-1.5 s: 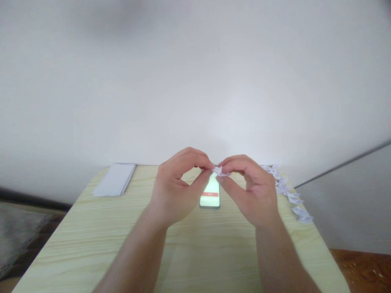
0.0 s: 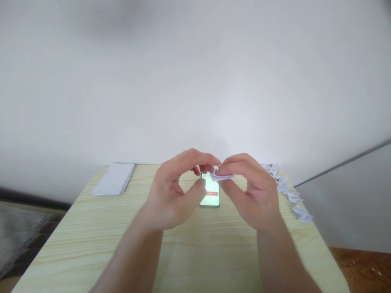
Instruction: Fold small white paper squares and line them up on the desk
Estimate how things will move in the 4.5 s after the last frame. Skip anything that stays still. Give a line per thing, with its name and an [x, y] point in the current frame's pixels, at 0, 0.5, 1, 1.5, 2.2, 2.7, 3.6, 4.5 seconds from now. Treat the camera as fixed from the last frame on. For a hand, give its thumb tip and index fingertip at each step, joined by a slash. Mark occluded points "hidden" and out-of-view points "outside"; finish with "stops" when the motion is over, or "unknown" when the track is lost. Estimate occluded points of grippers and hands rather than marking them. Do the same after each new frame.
folded white paper: [221, 176] [220, 183] [218, 186] [216, 186] [222, 174] [221, 173] [216, 182] [220, 168]
left hand: [206, 180]/[221, 167] [209, 180]/[218, 180] [209, 182]/[218, 183] [207, 182]/[216, 184] [212, 178]/[219, 174] [210, 176]/[216, 175] [212, 176]/[214, 180] [215, 172]/[213, 184]
right hand: [223, 178]/[216, 175] [223, 183]/[216, 181] [224, 186]/[215, 187] [225, 186]/[213, 188] [228, 175]/[223, 174] [223, 178]/[223, 170] [221, 180]/[225, 188] [224, 176]/[225, 184]

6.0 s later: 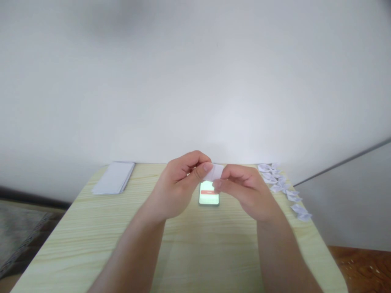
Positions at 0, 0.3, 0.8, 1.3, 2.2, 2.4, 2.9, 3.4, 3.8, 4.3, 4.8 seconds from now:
folded white paper: [214, 173] [216, 172] [215, 170] [216, 168] [212, 284] [210, 289] outside outside [216, 290] [214, 287] [214, 285]
left hand: [211, 166]/[211, 175] [213, 168]/[213, 175] [213, 167]/[212, 174] [212, 168]/[216, 162] outside/[215, 280] outside/[212, 286] outside outside/[215, 292] outside/[215, 290] [208, 290]/[207, 289] [209, 284]/[206, 285]
right hand: [215, 182]/[217, 190] [217, 183]/[220, 190] [218, 177]/[222, 185] [223, 172]/[222, 172] [222, 283]/[219, 276] outside/[217, 280] outside/[220, 289] outside/[222, 287] outside/[219, 290] [221, 287]/[221, 283] [219, 276]/[224, 280]

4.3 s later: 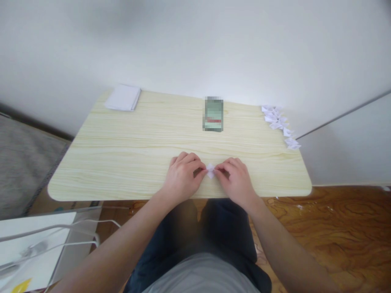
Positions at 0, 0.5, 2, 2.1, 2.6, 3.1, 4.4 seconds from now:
folded white paper: [210, 171] [210, 171] [209, 170] [209, 170] [209, 170] [207, 169] [213, 162]
left hand: [206, 171]/[205, 172] [207, 168]/[204, 171] [203, 167]/[206, 165] [203, 166]/[208, 166] [204, 166]/[207, 167] [202, 167]/[205, 167] [208, 164]/[211, 160]
right hand: [215, 171]/[215, 171] [215, 167]/[218, 171] [214, 164]/[216, 170] [214, 163]/[216, 169] [217, 169]/[216, 169] [212, 168]/[216, 168] [218, 166]/[218, 158]

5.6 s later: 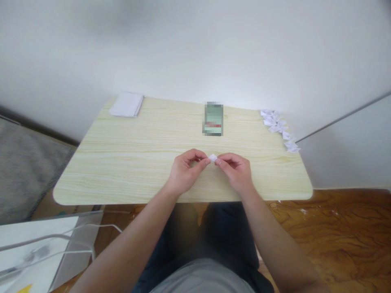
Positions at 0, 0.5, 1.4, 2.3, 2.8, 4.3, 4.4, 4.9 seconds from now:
folded white paper: [213, 158] [212, 159] [215, 162] [215, 162] [213, 158] [212, 167] [212, 167] [213, 162]

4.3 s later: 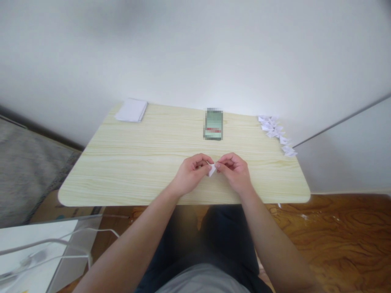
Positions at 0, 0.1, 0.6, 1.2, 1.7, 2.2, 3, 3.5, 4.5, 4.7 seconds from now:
folded white paper: [212, 169] [212, 169] [213, 165] [213, 165] [215, 160] [212, 162] [212, 164] [212, 164] [213, 164] [211, 167]
right hand: [216, 165]/[220, 163] [217, 165]/[221, 163] [218, 165]/[219, 159] [216, 166]/[216, 159] [218, 161]/[219, 161] [215, 163]/[215, 165] [214, 166]/[213, 165] [216, 167]/[214, 167] [215, 167]/[212, 164] [215, 167]/[214, 167]

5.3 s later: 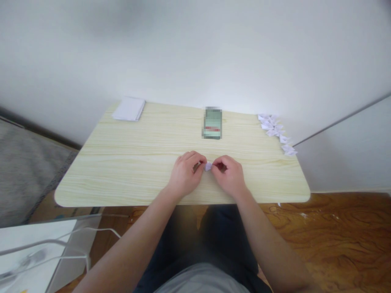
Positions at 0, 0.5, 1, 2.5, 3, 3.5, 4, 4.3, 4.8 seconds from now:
left hand: [202, 165]/[206, 166] [201, 162]/[205, 163] [200, 162]/[202, 161] [208, 168]/[203, 168] [209, 170]/[204, 168] [210, 170]/[205, 167] [210, 171]/[207, 166] [211, 169]/[209, 170] [210, 167]/[208, 170]
right hand: [213, 166]/[214, 168] [212, 170]/[206, 166] [211, 168]/[209, 167] [212, 168]/[214, 166] stops

